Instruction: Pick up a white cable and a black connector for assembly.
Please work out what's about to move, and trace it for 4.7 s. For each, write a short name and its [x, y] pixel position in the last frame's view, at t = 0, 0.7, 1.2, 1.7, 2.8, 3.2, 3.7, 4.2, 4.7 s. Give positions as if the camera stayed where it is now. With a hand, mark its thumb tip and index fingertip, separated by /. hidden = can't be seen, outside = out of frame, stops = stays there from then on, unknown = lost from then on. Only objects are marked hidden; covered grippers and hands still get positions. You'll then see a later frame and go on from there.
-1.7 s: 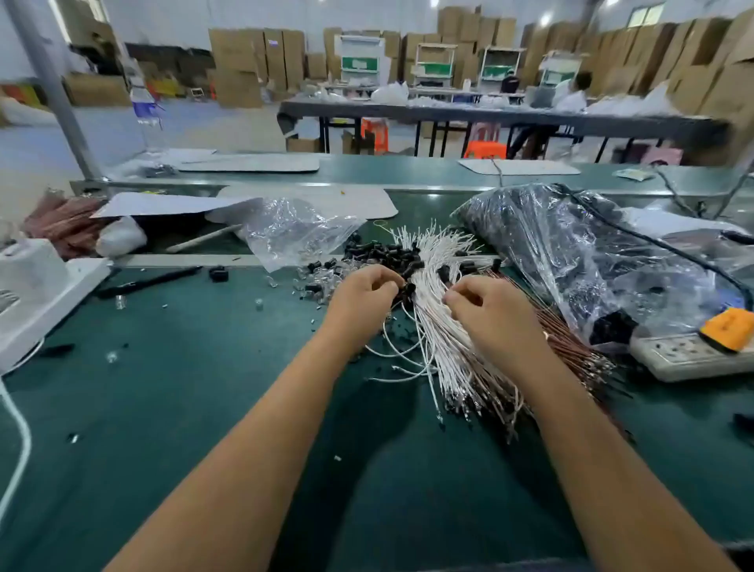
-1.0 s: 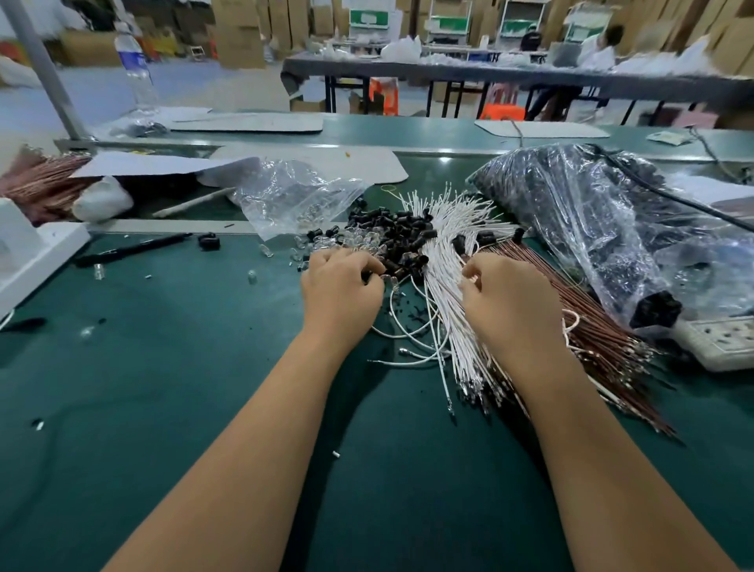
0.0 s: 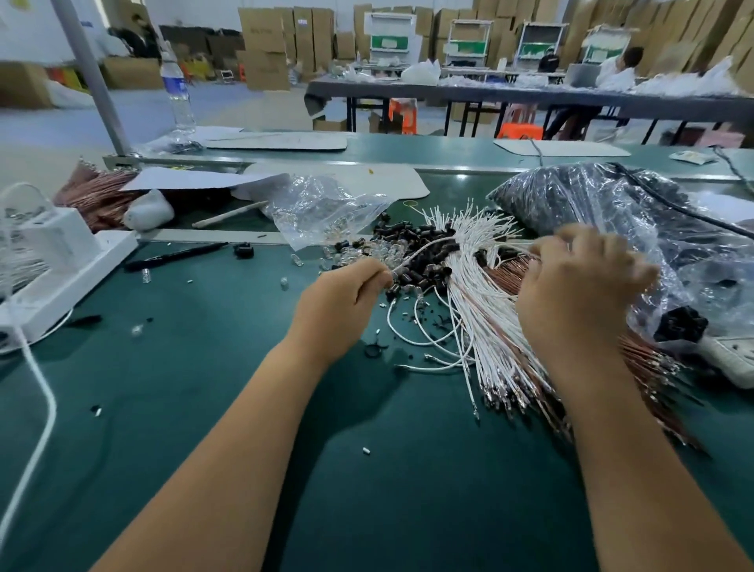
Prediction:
white cable: [426, 246] [397, 302] [455, 254] [398, 265] [394, 282] [388, 286] [405, 275] [402, 279] [407, 288]
black connector: hidden hidden hidden [359, 270] [370, 269] [371, 269] [384, 276] [390, 280] [394, 285]
left hand: [384, 272]/[385, 284] [376, 297]/[376, 296] [401, 281]/[393, 284] [362, 279]/[362, 263] [366, 279]/[366, 260] [366, 276]/[366, 263] [380, 284]/[378, 269] [384, 278]/[382, 275] [387, 293]/[385, 274]
right hand: [547, 265]/[545, 249] [419, 300]/[411, 304] [464, 271]/[455, 267] [407, 274]/[397, 272] [402, 287]/[393, 288] [399, 291]/[391, 290] [417, 275]/[411, 279] [405, 279]/[400, 282] [410, 278]/[405, 291]

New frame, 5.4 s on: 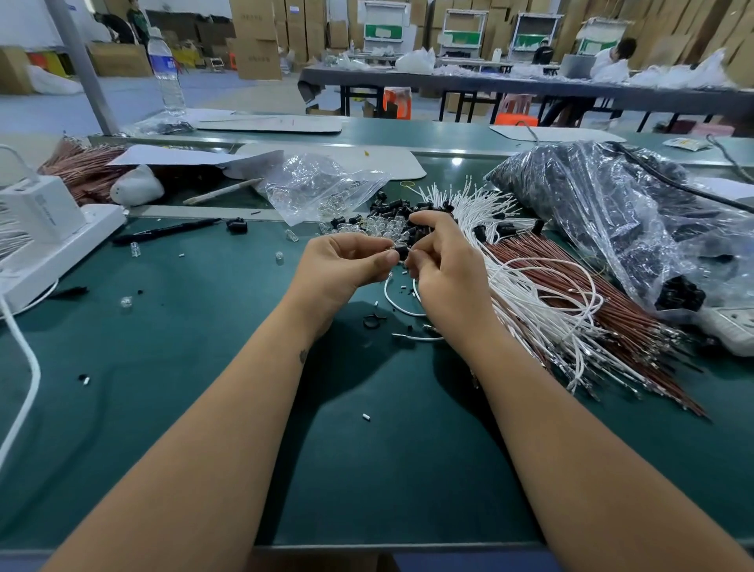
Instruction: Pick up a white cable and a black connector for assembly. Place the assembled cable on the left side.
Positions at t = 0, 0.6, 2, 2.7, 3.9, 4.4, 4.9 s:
white cable: [411, 256] [408, 260] [407, 259] [405, 252] [390, 247] [429, 232] [411, 238]
left hand: [394, 258]/[391, 248] [393, 264]/[390, 254] [394, 266]/[396, 256] [396, 260]/[396, 244] [356, 235]/[356, 232] [364, 255]/[370, 252] [387, 233]/[391, 234]
right hand: [414, 256]/[408, 220] [411, 261]/[409, 250] [412, 259]/[409, 262] [413, 245]/[408, 258] [405, 260]/[395, 244] [440, 239]/[430, 230] [420, 242]/[413, 242]

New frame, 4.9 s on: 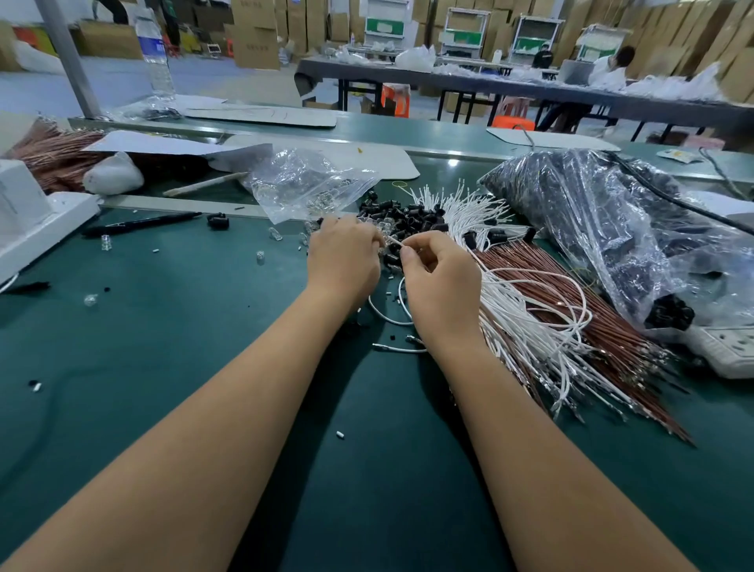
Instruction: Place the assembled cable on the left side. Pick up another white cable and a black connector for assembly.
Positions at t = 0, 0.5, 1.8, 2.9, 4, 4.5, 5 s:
white cable: [398, 243] [401, 242] [384, 258] [393, 276] [387, 248] [391, 253] [393, 253]
black connector: hidden hidden [337, 254] hidden [362, 242] [371, 245] [373, 243]
left hand: [374, 235]/[379, 237] [374, 261]/[373, 248] [379, 260]/[372, 265] [377, 271]/[363, 281] [353, 243]/[354, 218] [362, 245]/[361, 222] [373, 254]/[368, 227]
right hand: [407, 247]/[399, 246] [409, 247]/[403, 248] [399, 262]/[386, 259] [397, 272]/[386, 271] [393, 252]/[391, 255] stops

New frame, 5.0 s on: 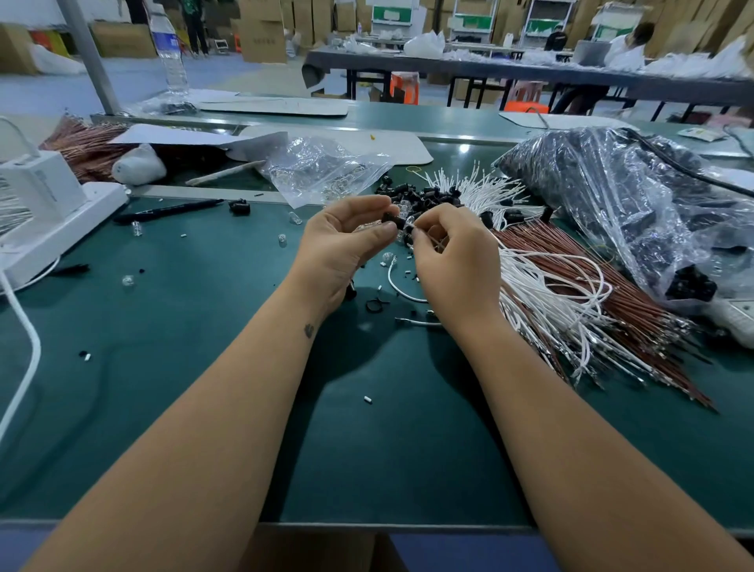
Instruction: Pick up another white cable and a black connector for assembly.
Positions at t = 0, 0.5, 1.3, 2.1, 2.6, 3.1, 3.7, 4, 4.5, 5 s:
white cable: hidden hidden hidden hidden hidden [486, 227] [436, 206] [430, 213] [417, 220] [401, 229]
black connector: [394, 221] [396, 224] [401, 235] hidden hidden [362, 209] [374, 215] [374, 214] [379, 221] [378, 221]
left hand: [393, 232]/[389, 205] [396, 231]/[391, 213] [402, 233]/[397, 233] [367, 207]/[370, 216] [383, 213]/[385, 217] [363, 219]/[363, 210] [372, 226]/[371, 213] stops
right hand: [417, 228]/[415, 231] [421, 237]/[409, 235] [409, 241]/[406, 249] [504, 206]/[513, 207] [479, 200]/[494, 203] [386, 185]/[375, 181] [415, 200]/[411, 193] [405, 209]/[400, 203] [404, 218]/[396, 216] [389, 228]/[385, 228]

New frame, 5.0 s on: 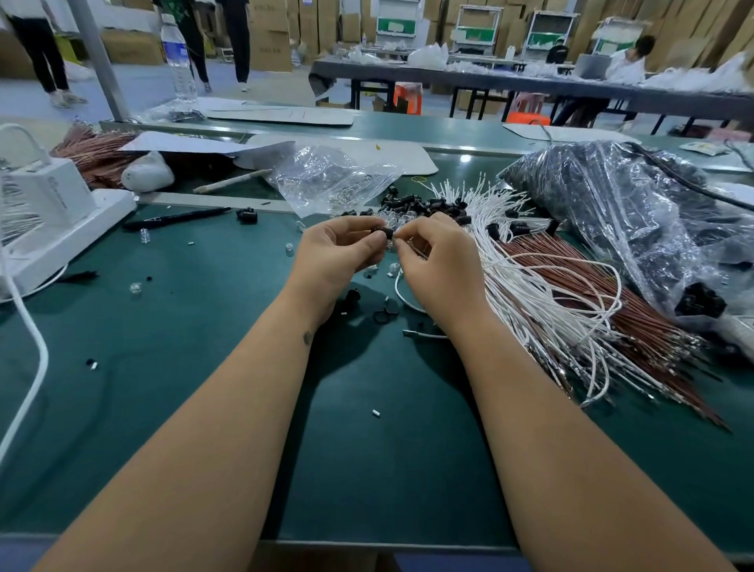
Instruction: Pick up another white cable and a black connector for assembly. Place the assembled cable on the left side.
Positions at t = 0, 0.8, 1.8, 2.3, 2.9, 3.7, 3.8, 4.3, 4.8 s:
white cable: [409, 242] [409, 238] [409, 241] [410, 242] [406, 248] [336, 262] [327, 264] [281, 273] [238, 266]
black connector: [386, 233] [387, 234] [383, 235] [386, 238] [390, 246] [412, 231] [429, 226] [401, 232] [423, 227]
left hand: [382, 238]/[384, 227] [383, 238]/[384, 231] [383, 249]/[386, 228] [387, 250]/[387, 233] [392, 256]/[391, 237] [346, 224]/[353, 229] [303, 213]/[313, 219] [380, 226]/[383, 225] [323, 228]/[330, 189]
right hand: [397, 240]/[394, 240] [404, 237]/[401, 239] [404, 238]/[395, 240] [404, 237]/[399, 239] [407, 244]/[406, 221] [409, 236]/[407, 226] [428, 229]/[428, 219] [405, 235]/[401, 226] [430, 229]/[425, 219]

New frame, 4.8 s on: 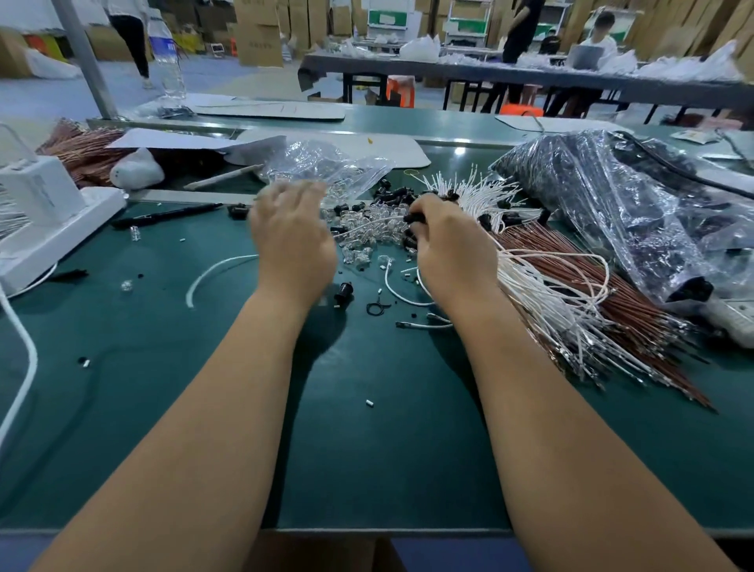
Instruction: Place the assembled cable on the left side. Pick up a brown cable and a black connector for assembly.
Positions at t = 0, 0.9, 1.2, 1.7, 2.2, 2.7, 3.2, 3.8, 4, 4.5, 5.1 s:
white cable: [230, 261] [195, 271] [197, 270] [198, 261] [196, 260] [198, 258] [202, 255] [211, 256] [208, 257] stops
black connector: [415, 218] [370, 227] [372, 224] [378, 225] [378, 223] [383, 228] [380, 224] [399, 230] [397, 238] [396, 244] [384, 240]
left hand: [314, 221]/[320, 182] [357, 220]/[360, 231] [358, 217]/[362, 230] [365, 224]/[369, 230] [361, 228]/[365, 221] [371, 231]/[373, 231] [378, 229]/[379, 226] [388, 221]/[389, 224] [385, 229]/[386, 236] [385, 234]/[384, 240] [374, 230]/[376, 242]
right hand: [421, 220]/[416, 210] [395, 235]/[391, 226] [392, 232]/[390, 220] [397, 217]/[395, 222] [399, 215]/[395, 219] [396, 217]/[395, 222] [387, 221]/[384, 221] [537, 185]/[526, 191] [532, 248]/[536, 237] [526, 255]/[528, 255] [502, 179]/[495, 177]

